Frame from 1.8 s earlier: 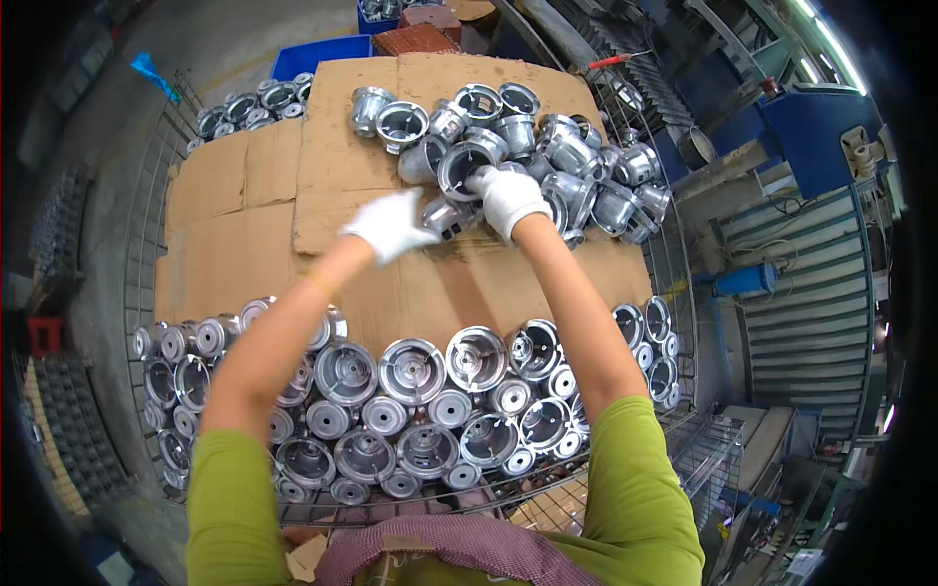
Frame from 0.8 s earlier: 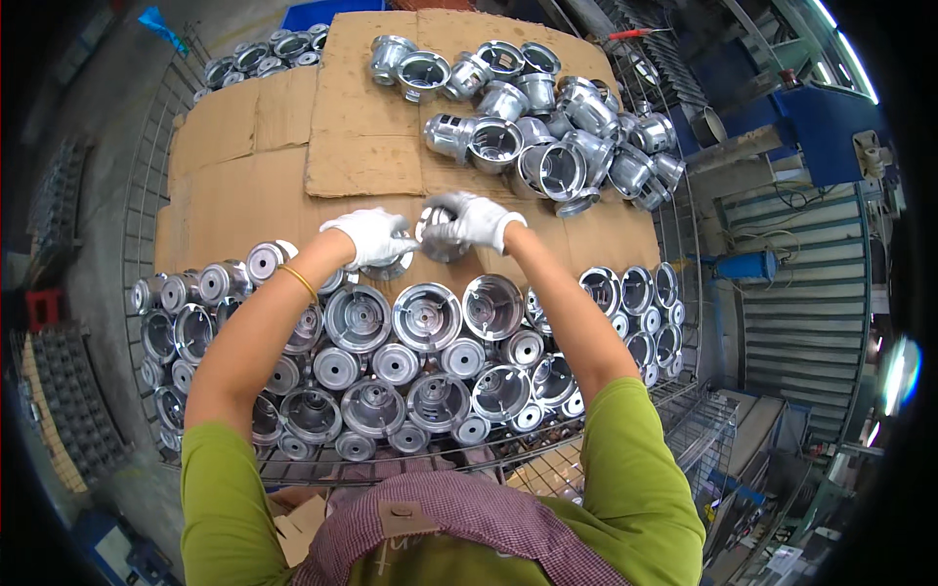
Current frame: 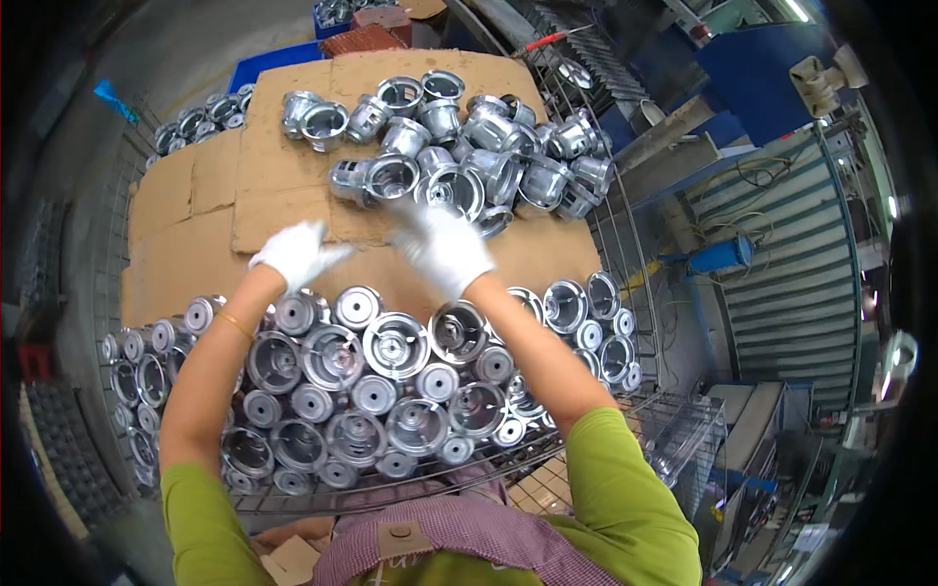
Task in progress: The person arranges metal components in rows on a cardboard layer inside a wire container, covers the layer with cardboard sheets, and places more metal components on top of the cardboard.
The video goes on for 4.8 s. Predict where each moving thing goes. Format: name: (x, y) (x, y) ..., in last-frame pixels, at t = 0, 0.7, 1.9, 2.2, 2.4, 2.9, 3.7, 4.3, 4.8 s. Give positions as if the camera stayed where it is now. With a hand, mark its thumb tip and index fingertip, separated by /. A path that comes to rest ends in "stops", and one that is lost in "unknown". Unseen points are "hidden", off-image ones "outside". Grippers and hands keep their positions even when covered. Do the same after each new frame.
cup-shaped metal housing: (451, 193) (390, 265) (414, 296) stops
cup-shaped metal housing: (495, 176) (473, 239) (462, 284) (464, 284) stops
cup-shaped metal housing: hidden (488, 206) (488, 206) (488, 206) (488, 206) (502, 230) (518, 272) stops
cup-shaped metal housing: hidden (433, 198) (433, 198) (433, 198) (436, 198) (427, 226) (440, 229) (522, 211) (546, 258)
left hand: (353, 256)/(325, 237) (376, 248)/(374, 229) (440, 296)/(418, 281) (444, 282)/(417, 274) (437, 201)/(398, 195) (401, 219)/(401, 200) (460, 244)/(433, 213) (532, 247)/(517, 187) (547, 261)/(526, 252)
right hand: (399, 240)/(406, 211) (491, 227)/(486, 215) (452, 288)/(445, 264) (458, 278)/(453, 258) (511, 197)/(524, 195) (477, 254)/(488, 201) (507, 281)/(498, 256) (510, 228)/(512, 191) (534, 252)/(531, 246)

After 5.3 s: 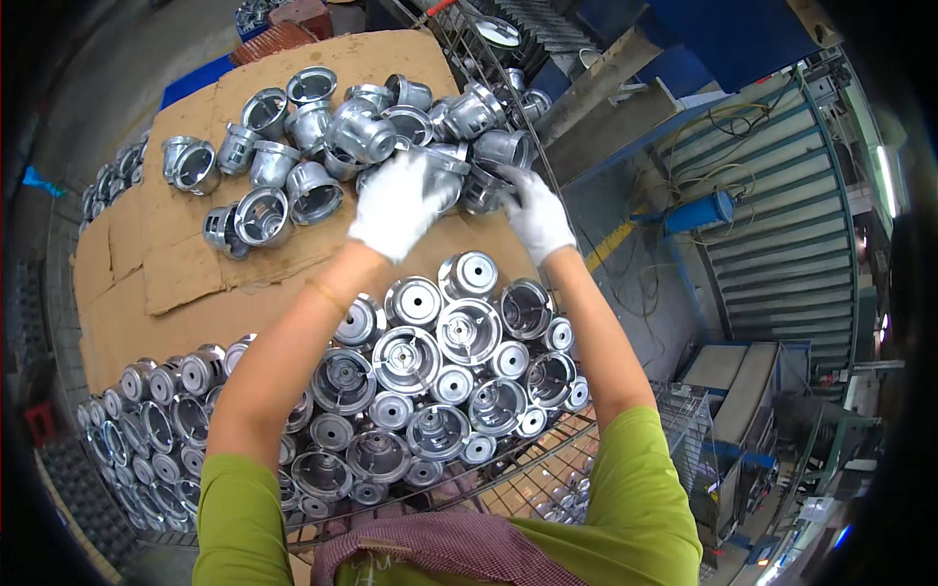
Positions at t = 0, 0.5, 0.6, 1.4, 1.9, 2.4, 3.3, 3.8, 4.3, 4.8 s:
cup-shaped metal housing: (484, 188) (504, 208) (526, 235) (506, 246) (508, 256) (521, 270) stops
cup-shaped metal housing: (438, 179) (393, 163) (381, 186) (325, 254) (324, 259) (297, 261) (365, 249) (373, 252) (373, 251) (329, 265)
cup-shaped metal housing: (501, 151) (501, 151) (501, 151) (501, 151) (501, 151) (501, 151) (497, 228) hidden hidden hidden
cup-shaped metal housing: hidden (424, 189) (424, 189) (424, 189) (424, 189) (424, 189) (424, 189) (424, 189) (434, 213) (438, 243)
left hand: (452, 201)/(432, 174) (387, 174)/(369, 162) (370, 191)/(352, 180) (317, 229)/(308, 241) (319, 238)/(306, 245) (285, 240)/(280, 247) (354, 230)/(346, 239) (356, 225)/(352, 243) (364, 223)/(342, 216) (332, 277)/(322, 237)
right hand: (489, 198)/(492, 173) (514, 176)/(516, 174) (517, 200)/(525, 196) (497, 237)/(497, 227) (496, 250)/(491, 234) (462, 237)/(464, 231) (515, 262)/(511, 251) (456, 216)/(447, 198) (457, 237)/(447, 223) (438, 234)/(437, 215)

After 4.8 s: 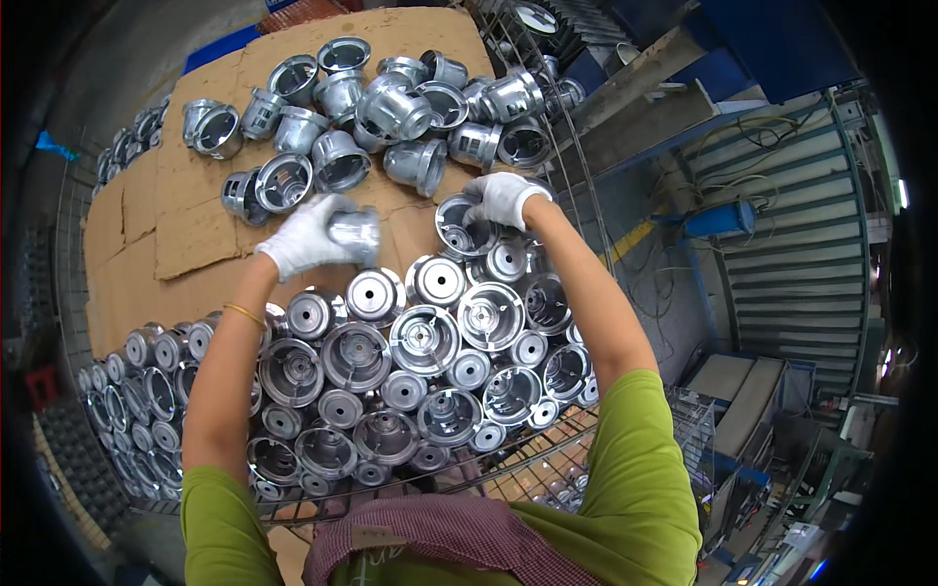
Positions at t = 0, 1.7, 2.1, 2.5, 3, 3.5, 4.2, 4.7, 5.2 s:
cup-shaped metal housing: (352, 237) (360, 236) (391, 229) (390, 239) (385, 244) stops
cup-shaped metal housing: (415, 164) (415, 164) (415, 164) (415, 164) (428, 161) (333, 236) (333, 254) (312, 261) (312, 261)
cup-shaped metal housing: (284, 182) (284, 182) (284, 182) (284, 182) (276, 185) (253, 255) (268, 276) (250, 275) (245, 285)
cup-shaped metal housing: hidden hidden hidden hidden hidden (430, 163) (430, 163) (430, 163) (399, 165)
left hand: (355, 250)/(348, 207) (347, 229)/(348, 217) (373, 223)/(371, 209) (388, 233)/(366, 219) (293, 210)/(284, 198) (250, 282)/(257, 279) (279, 303)/(277, 293) (283, 300)/(272, 291) (216, 198)/(209, 187)
right hand: (467, 215)/(468, 196) (528, 197)/(523, 176) (436, 217)/(445, 198) (442, 216)/(443, 194) (436, 139)/(439, 128) (338, 221)/(337, 211) (341, 237)/(345, 225) (328, 217)/(326, 188) (406, 168)/(386, 154)

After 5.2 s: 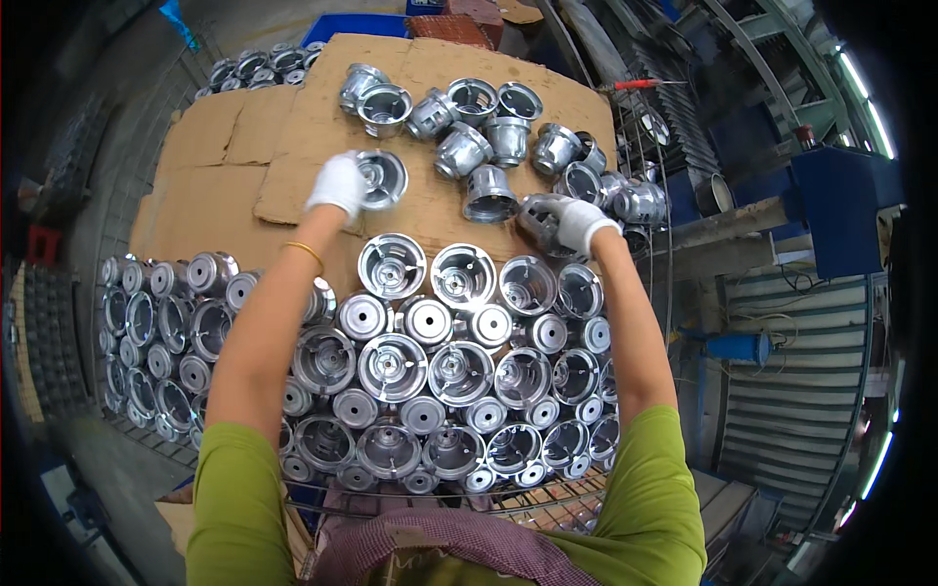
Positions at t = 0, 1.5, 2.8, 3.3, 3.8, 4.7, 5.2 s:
cup-shaped metal housing: (545, 224) (339, 252) (317, 243) (317, 243) (317, 243) hidden hidden
cup-shaped metal housing: (378, 179) (285, 246) (275, 249) (275, 249) (275, 249) hidden hidden
cup-shaped metal housing: (488, 193) (488, 193) (488, 193) (218, 216) (230, 233) hidden hidden
cup-shaped metal housing: hidden (535, 212) (560, 210) (269, 197) (277, 230) (179, 240) hidden
left hand: (360, 169)/(353, 154) (287, 237)/(296, 220) (471, 161)/(475, 158) (199, 211)/(206, 206) (209, 223)/(218, 213) (66, 366)/(68, 344) (74, 307)/(80, 295)
right hand: (545, 228)/(532, 208) (359, 235)/(359, 224) (570, 216)/(582, 214) (278, 184)/(285, 174) (284, 218)/(290, 206) (167, 227)/(191, 205) (136, 195)/(165, 183)

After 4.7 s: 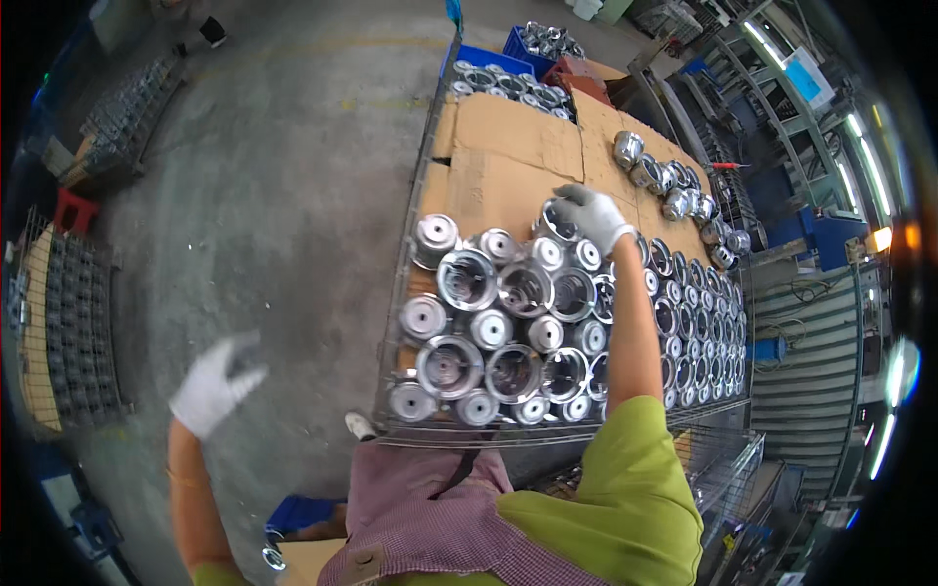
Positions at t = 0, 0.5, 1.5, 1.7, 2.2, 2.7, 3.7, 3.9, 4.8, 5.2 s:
cup-shaped metal housing: (558, 221) hidden hidden hidden hidden hidden (598, 234) stops
cup-shaped metal housing: (627, 148) (627, 148) (627, 148) (627, 148) (627, 148) (627, 148) (575, 165) (507, 171) (509, 219) (509, 219)
cup-shaped metal housing: (646, 170) (646, 170) (646, 170) (646, 170) (646, 170) (646, 170) (646, 170) (646, 170) (646, 170) (613, 168)
left hand: (266, 378)/(253, 341) (214, 288)/(215, 275) (259, 43)/(253, 49) outside (393, 30)/(389, 30) (517, 42)/(518, 46) (612, 115)/(614, 124) (630, 138)/(631, 148) (616, 151)/(621, 165) (608, 159)/(618, 180)
right hand: (557, 207)/(560, 194) (433, 158)/(463, 159) (442, 162)/(455, 166) (441, 156)/(457, 160) (404, 183)/(432, 190) (480, 123)/(498, 141) (561, 168)/(553, 177) (487, 173)/(478, 184) (546, 211)/(518, 225) (590, 188)/(586, 202)

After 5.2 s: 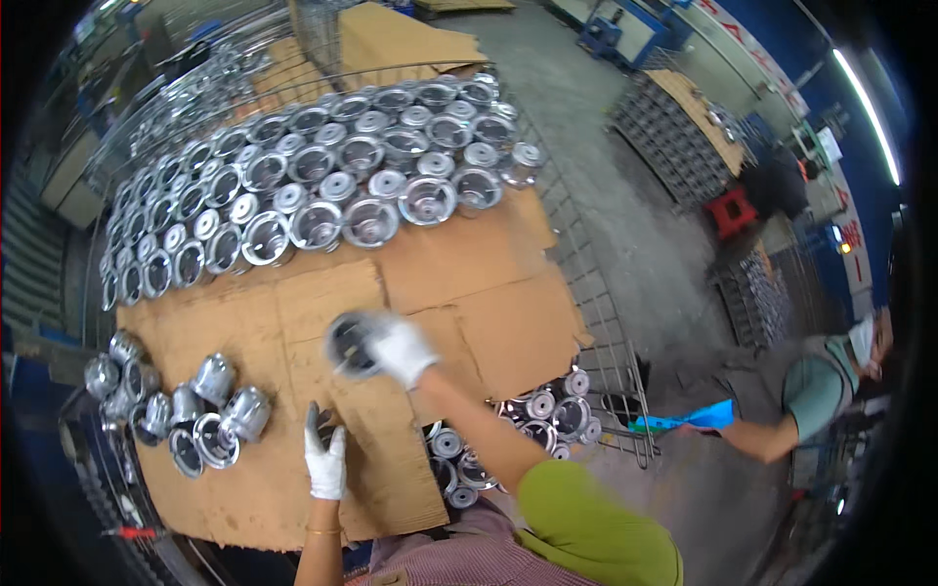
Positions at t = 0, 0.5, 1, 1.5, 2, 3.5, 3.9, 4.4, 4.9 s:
cup-shaped metal housing: (356, 344) (557, 193) (514, 210) (514, 210) (514, 210) hidden hidden hidden hidden
large brown cardboard sheet: (271, 403) (271, 403) (271, 403) (269, 432) (258, 458) (168, 448) stops
cup-shaped metal housing: (101, 377) (101, 377) (101, 377) (101, 377) (101, 377) (115, 344) (129, 318) (118, 316) (104, 325)
cup-shaped metal housing: hidden hidden (136, 391) (136, 391) (136, 391) (128, 351) (138, 328) (139, 306) (127, 311)
left hand: (336, 432)/(312, 406) (343, 428)/(325, 408) (268, 477)/(247, 466) (189, 512)/(193, 514) (178, 537)/(176, 529) (97, 345)/(104, 342) (123, 320)/(123, 325) (131, 318)/(121, 325) (122, 356)/(119, 346)
right hand: (370, 329)/(366, 319) (555, 198)/(558, 204) (539, 252)/(535, 252) (442, 427)/(460, 405) (440, 434)/(449, 408) (134, 358)/(154, 348) (140, 337)/(158, 298) (144, 320)/(159, 294) (137, 337)/(152, 315)

